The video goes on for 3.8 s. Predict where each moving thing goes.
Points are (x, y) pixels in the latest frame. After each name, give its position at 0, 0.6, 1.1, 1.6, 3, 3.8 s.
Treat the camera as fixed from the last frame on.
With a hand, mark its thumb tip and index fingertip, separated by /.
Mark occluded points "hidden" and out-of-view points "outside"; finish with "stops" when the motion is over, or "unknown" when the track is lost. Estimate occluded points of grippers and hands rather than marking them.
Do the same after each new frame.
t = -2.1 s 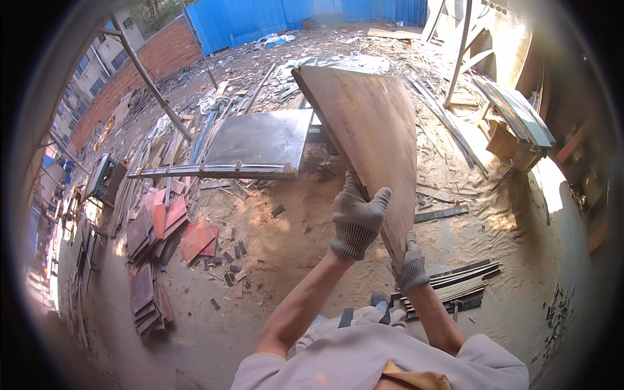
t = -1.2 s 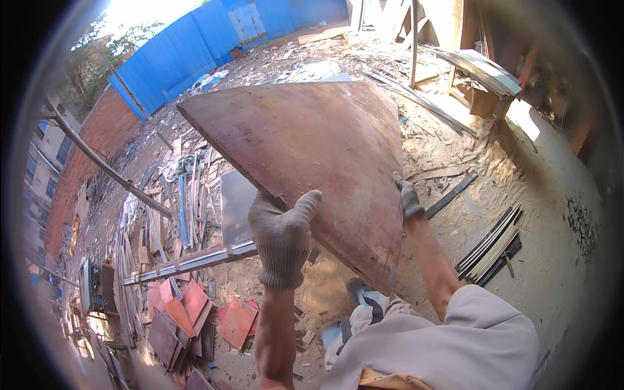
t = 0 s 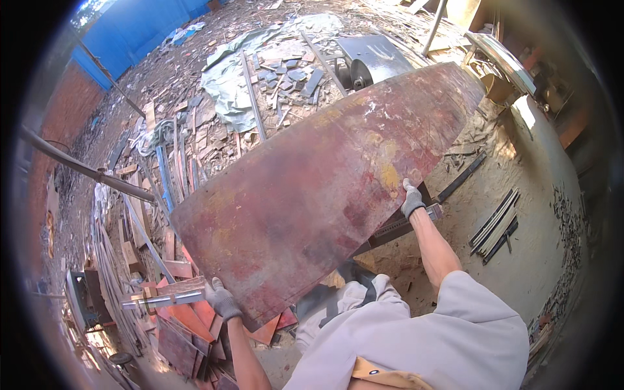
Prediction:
large worn reddish plywood board: (288, 200) (244, 204) (300, 176) (324, 175) (290, 200) (333, 133)
metal sliding saw table with ruler fence: (395, 224) (395, 224) (395, 224) (395, 224) (395, 224) (360, 170)
left hand: (211, 273)/(210, 272) (168, 233)/(168, 236) (195, 219)/(182, 216) (370, 123)/(353, 107) (304, 140)/(294, 141) (306, 114)/(291, 105)
right hand: (407, 175)/(397, 180) (340, 213)/(333, 215) (362, 198)/(360, 207) (488, 164)/(486, 181) (453, 191)/(446, 201) (397, 166)/(396, 179)

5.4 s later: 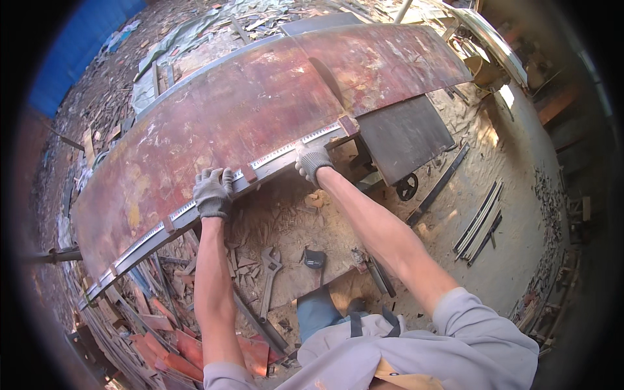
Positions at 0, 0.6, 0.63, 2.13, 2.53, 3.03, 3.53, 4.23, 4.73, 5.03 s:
large worn reddish plywood board: (200, 146) (203, 149) (207, 153) outside (481, 316) (544, 227) (546, 221) (554, 191) (565, 198) (560, 214)
metal sliding saw table with ruler fence: (263, 164) (276, 191) (279, 203) (425, 323) stops
left hand: (229, 171)/(221, 171) (238, 194)/(230, 194) (245, 207)/(236, 205) outside (513, 336)/(507, 331) (559, 262)/(544, 264) (531, 248)/(531, 252) (530, 198)/(525, 203) (529, 212)/(525, 209) (508, 217)/(503, 213)
right hand: (299, 143)/(298, 158) (314, 164)/(314, 183) (321, 176)/(322, 196) (517, 307)/(509, 309) (563, 235)/(557, 229) (574, 267)/(576, 260) (581, 251)/(577, 250) (597, 225)/(593, 220) (593, 225)/(591, 218) (584, 249)/(584, 242)

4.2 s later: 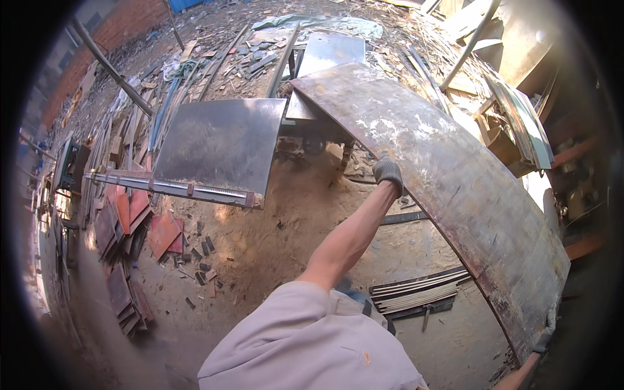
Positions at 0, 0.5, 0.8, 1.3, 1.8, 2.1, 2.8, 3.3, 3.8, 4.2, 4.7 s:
large worn reddish plywood board: (444, 171) (460, 184) (452, 210) (452, 208) (443, 229) (445, 228) (436, 239) (424, 241) (438, 246) (567, 249) (506, 286)
left hand: (387, 151)/(390, 166) (378, 161)/(377, 158) (359, 165)/(358, 162) (357, 168)/(357, 163) (353, 174)/(353, 166) (361, 187)/(361, 176) (356, 187)/(350, 195) (356, 190)/(355, 200) (409, 228)/(407, 224) (610, 198)/(611, 178) (433, 262)/(446, 253)
right hand: (552, 314)/(549, 309) (545, 309)/(545, 302) (512, 342)/(518, 335) (517, 342)/(523, 334) (496, 360)/(503, 354) (498, 340)/(503, 332) (474, 363)/(485, 356) (461, 371)/(471, 361) (462, 380)/(459, 375) (502, 286)/(490, 275) (535, 380)/(539, 362)

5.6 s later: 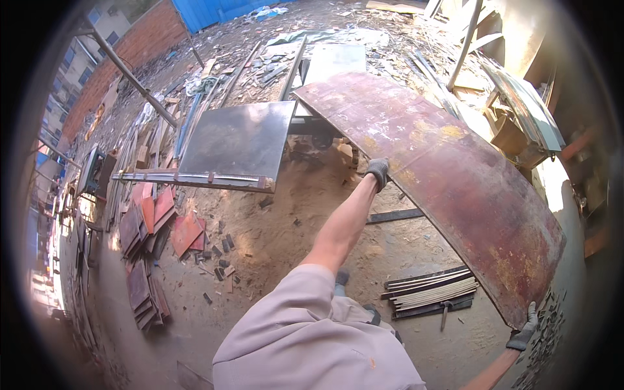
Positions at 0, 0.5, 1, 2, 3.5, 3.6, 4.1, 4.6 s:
large worn reddish plywood board: (449, 171) (444, 142) (436, 165) (431, 191) (547, 353) (553, 355) (585, 315) hidden
left hand: (384, 162)/(386, 166) (390, 152)/(391, 150) (365, 150)/(366, 151) (352, 134)/(356, 140) (558, 328)/(557, 329) (564, 328)/(564, 329) (592, 301)/(592, 301) unknown
right hand: (533, 305)/(529, 298) (547, 271)/(542, 265) (511, 299)/(507, 294) (452, 322)/(456, 316) outside unknown

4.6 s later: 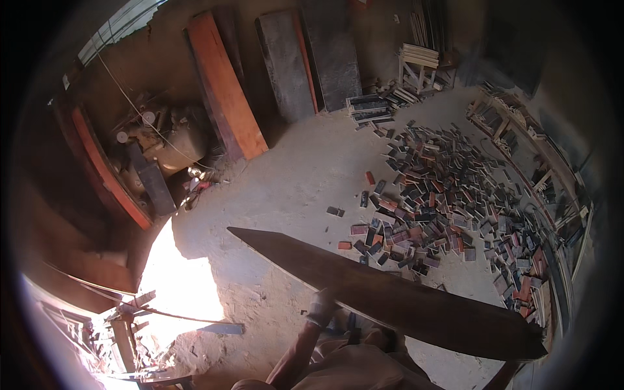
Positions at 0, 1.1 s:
large worn reddish plywood board: (385, 297) (306, 55)
left hand: (342, 304)/(343, 292) (288, 78)/(290, 78)
right hand: (527, 323)/(520, 321) (322, 28)/(324, 28)

